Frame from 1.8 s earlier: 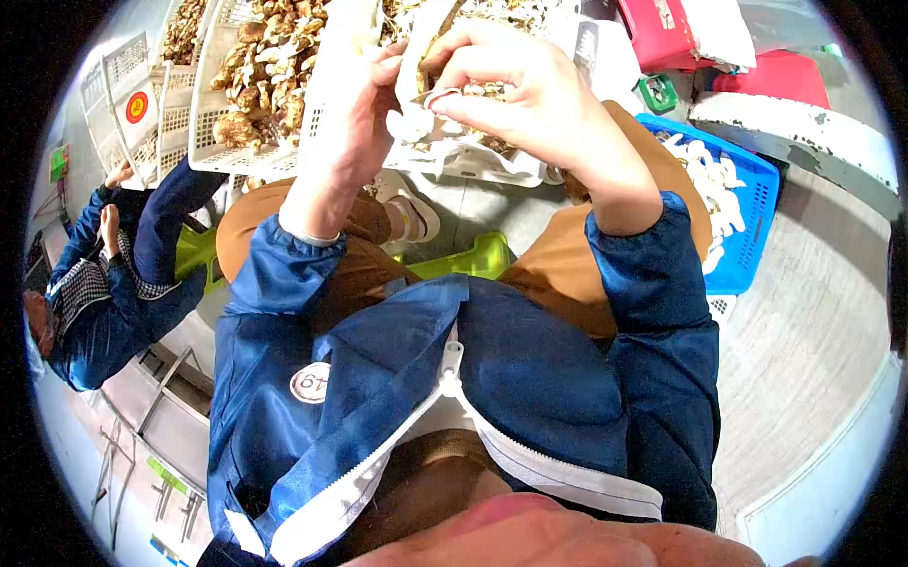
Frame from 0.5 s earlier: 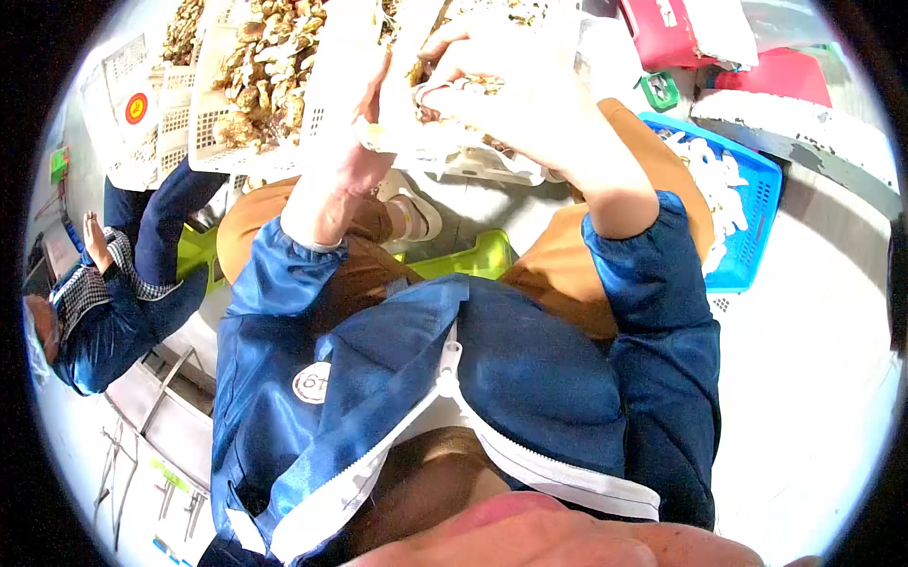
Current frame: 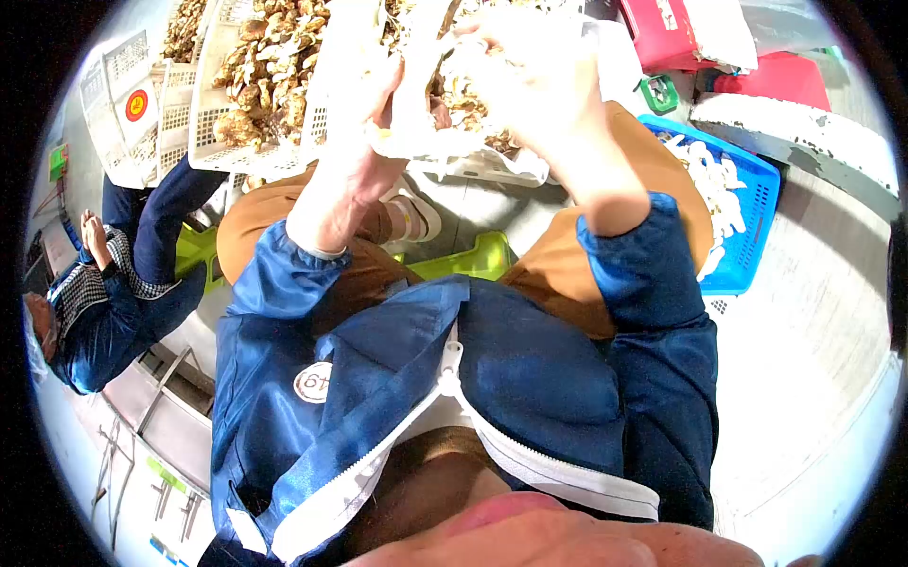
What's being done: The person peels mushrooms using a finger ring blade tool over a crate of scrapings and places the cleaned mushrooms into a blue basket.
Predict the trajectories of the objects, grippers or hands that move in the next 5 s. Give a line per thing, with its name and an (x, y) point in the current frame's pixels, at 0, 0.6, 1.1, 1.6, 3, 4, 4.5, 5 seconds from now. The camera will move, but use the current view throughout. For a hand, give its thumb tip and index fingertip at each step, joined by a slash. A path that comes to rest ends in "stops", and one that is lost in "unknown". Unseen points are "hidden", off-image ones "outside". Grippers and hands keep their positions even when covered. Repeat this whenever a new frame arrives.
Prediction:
large long-stemmed mushroom: (413, 82) (412, 79) (418, 79) (408, 81) (418, 87) (419, 77) (436, 94) (424, 82)
left hand: (381, 67)/(421, 62) (385, 59)/(409, 56) (404, 66)/(423, 60) (370, 68)/(398, 55) (391, 77)/(421, 53) (400, 74)/(414, 37) (409, 104)/(424, 70) (405, 78)/(426, 52)
right hand: (466, 54)/(466, 33) (477, 84)/(486, 71) (457, 83)/(456, 58) (553, 19)/(558, 24) outside (473, 80)/(465, 60) outside (470, 111)/(465, 94)

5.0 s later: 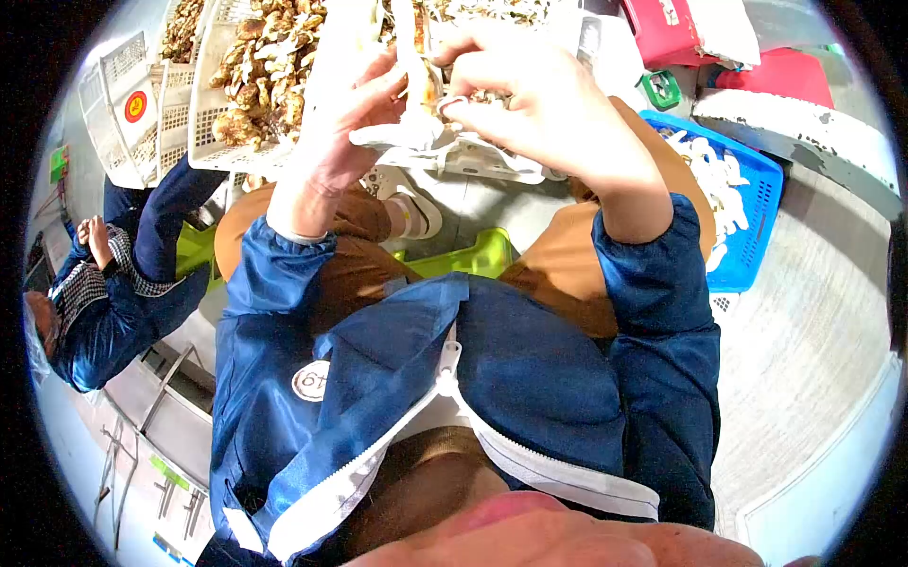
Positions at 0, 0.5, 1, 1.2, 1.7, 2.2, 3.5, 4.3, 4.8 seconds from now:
large long-stemmed mushroom: (416, 78) (423, 87) (426, 94) (428, 97) (441, 73) (438, 52) (737, 224) hidden hidden
left hand: (395, 75)/(419, 48) (404, 84)/(432, 58) (397, 102)/(408, 70) (404, 105)/(439, 78) (431, 116)/(431, 59) (406, 102)/(407, 50) (345, 105)/(332, 91) (251, 145)/(243, 140) (289, 87)/(264, 83)
right hand: (460, 106)/(456, 89) (464, 84)/(453, 62) (558, 15)/(566, 11) (501, 60)/(517, 50) (554, 3)/outside (524, 10)/(516, 11) (740, 236)/(758, 231) (592, 7)/outside (376, 79)/(387, 80)

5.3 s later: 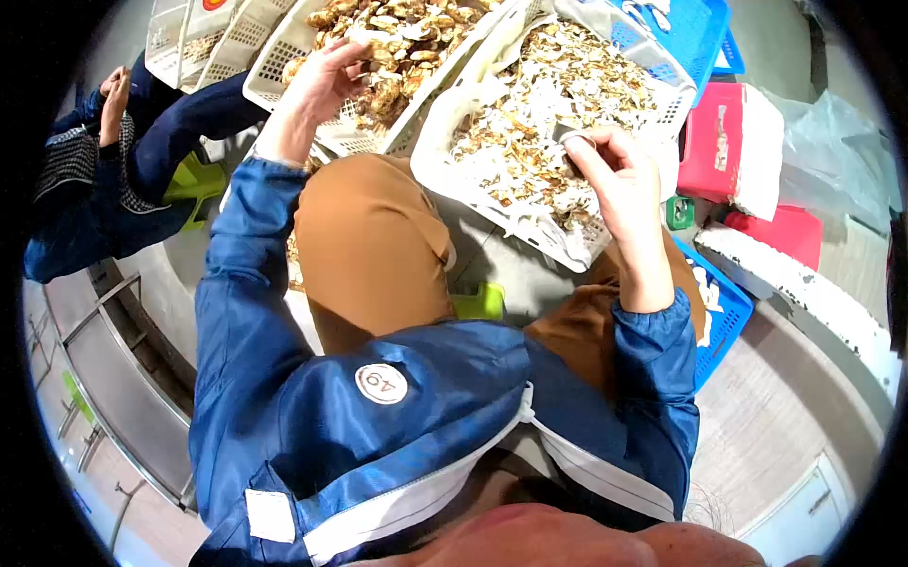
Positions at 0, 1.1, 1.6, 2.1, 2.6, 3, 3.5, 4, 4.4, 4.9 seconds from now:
small stubby mushroom: (360, 38) (647, 172) (643, 187) (626, 160) (628, 165) (626, 175) (625, 176) (623, 175) (637, 186) (603, 148)
left hand: (362, 42)/(365, 44) (644, 177)/(644, 134) (651, 190)/(654, 155) (621, 143)/(629, 120) (631, 159)/(623, 130) (633, 175)/(634, 148) (620, 154)/(625, 142) (619, 153)/(600, 177) (641, 174)/(648, 163) (591, 137)/(594, 119)
right hand: (568, 143)/(574, 152) (682, 211)/(676, 200) (671, 210)/(666, 199) (680, 211)/(687, 211) (645, 216)/(654, 205) (649, 211)/(646, 206) (656, 223)/(666, 218) (654, 219)/(651, 204) (689, 197)/(689, 195) (652, 218)/(662, 210)

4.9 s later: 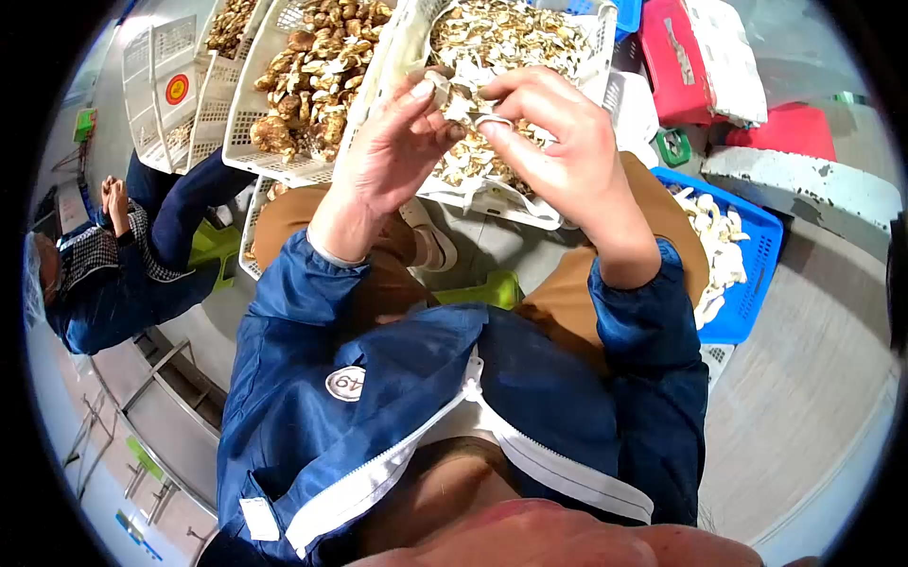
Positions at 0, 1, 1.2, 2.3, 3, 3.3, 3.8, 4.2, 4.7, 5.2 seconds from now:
small stubby mushroom: (445, 94) (462, 106) (467, 110) (466, 132) (430, 119) (462, 149) hidden hidden hidden hidden
left hand: (416, 90)/(432, 73) (432, 104)/(448, 82) (441, 106)/(454, 87) (451, 115)/(467, 97) (426, 104)/(438, 83) (452, 151)/(462, 133) (699, 361)/(711, 333) (589, 217)/(609, 173) (387, 173)/(390, 160) (384, 50)/(421, 67)
right hand: (493, 130)/(505, 118) (517, 120)/(531, 115) (513, 133)/(526, 124) (528, 102)/(533, 102) (529, 118)/(534, 110) (728, 344)/(722, 340) (697, 368)/(699, 362) (724, 340)/(727, 328) (694, 150)/(697, 152) (735, 119)/(729, 117)

